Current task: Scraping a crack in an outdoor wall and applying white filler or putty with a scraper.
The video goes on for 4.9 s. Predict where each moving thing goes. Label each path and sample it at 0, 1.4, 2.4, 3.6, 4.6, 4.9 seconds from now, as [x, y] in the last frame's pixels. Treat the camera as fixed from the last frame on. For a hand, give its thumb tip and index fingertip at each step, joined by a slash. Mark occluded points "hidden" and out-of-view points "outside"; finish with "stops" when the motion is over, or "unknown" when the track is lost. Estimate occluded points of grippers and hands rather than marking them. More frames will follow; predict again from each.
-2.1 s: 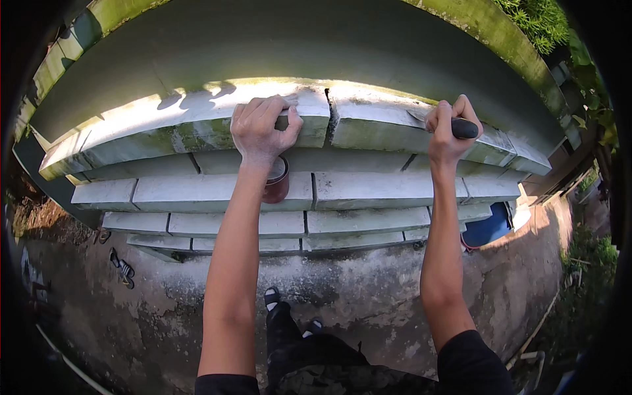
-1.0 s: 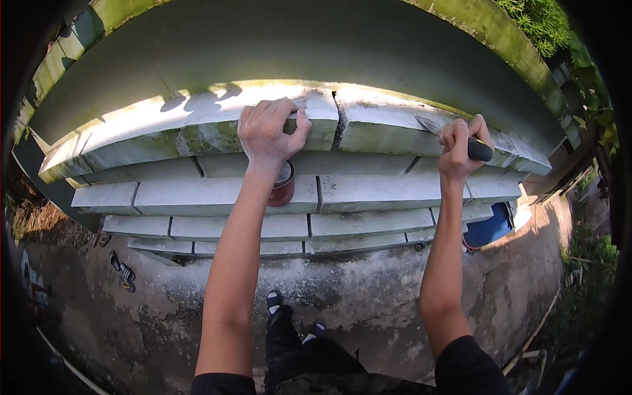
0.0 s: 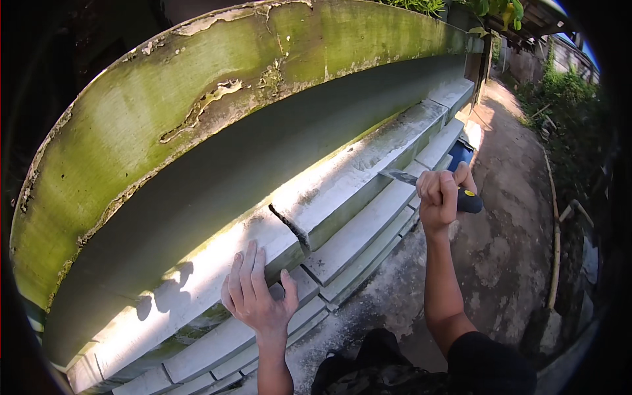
scraper with black and yellow handle: [433, 190] [446, 315] [442, 295] [403, 120] [328, 153] [308, 167]
left hand: [277, 273]/[260, 252] [443, 151]/[425, 122] [404, 166]/[369, 145] [196, 291]/[160, 277] [200, 281]/[173, 271] [201, 281]/[175, 271]
right hand: [442, 172]/[451, 190] [437, 305]/[440, 307] [427, 291]/[431, 289] [416, 93]/[420, 96] [334, 124]/[346, 125] [306, 136]/[321, 125]

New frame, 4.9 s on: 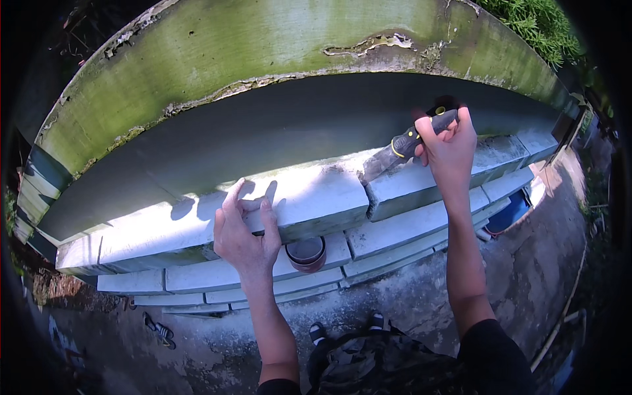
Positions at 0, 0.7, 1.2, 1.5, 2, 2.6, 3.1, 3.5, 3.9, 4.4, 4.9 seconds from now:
scraper with black and yellow handle: [407, 144] [409, 160] [503, 160] [468, 149] [417, 145] [442, 173] [481, 200] [494, 200] [483, 185] [480, 176] [477, 176]
left hand: [260, 203]/[240, 183] [256, 201]/[236, 184] [250, 205]/[234, 186] [248, 204]/[231, 187] [251, 206]/[233, 186] [257, 204]/[240, 186] [253, 208]/[242, 190] [253, 210]/[243, 193] [250, 211]/[243, 196] [249, 214]/[245, 198] [254, 223]/[253, 204]
right hand: [417, 117]/[432, 114] [403, 143]/[432, 128] [524, 148]/[529, 154] [484, 131]/[489, 138] [432, 120]/[446, 125] [449, 164]/[475, 167] [495, 198]/[501, 212] [494, 190]/[493, 205] [488, 164]/[489, 184] [504, 167]/[503, 184] [502, 161]/[499, 181]

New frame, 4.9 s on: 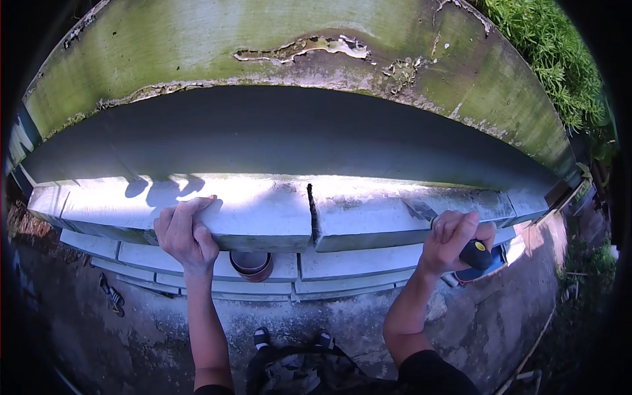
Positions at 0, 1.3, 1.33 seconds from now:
scraper with black and yellow handle: [446, 231] [449, 211] [452, 210]
right hand: [479, 222]/[471, 242] [482, 194]/[480, 218] [486, 198]/[483, 221]

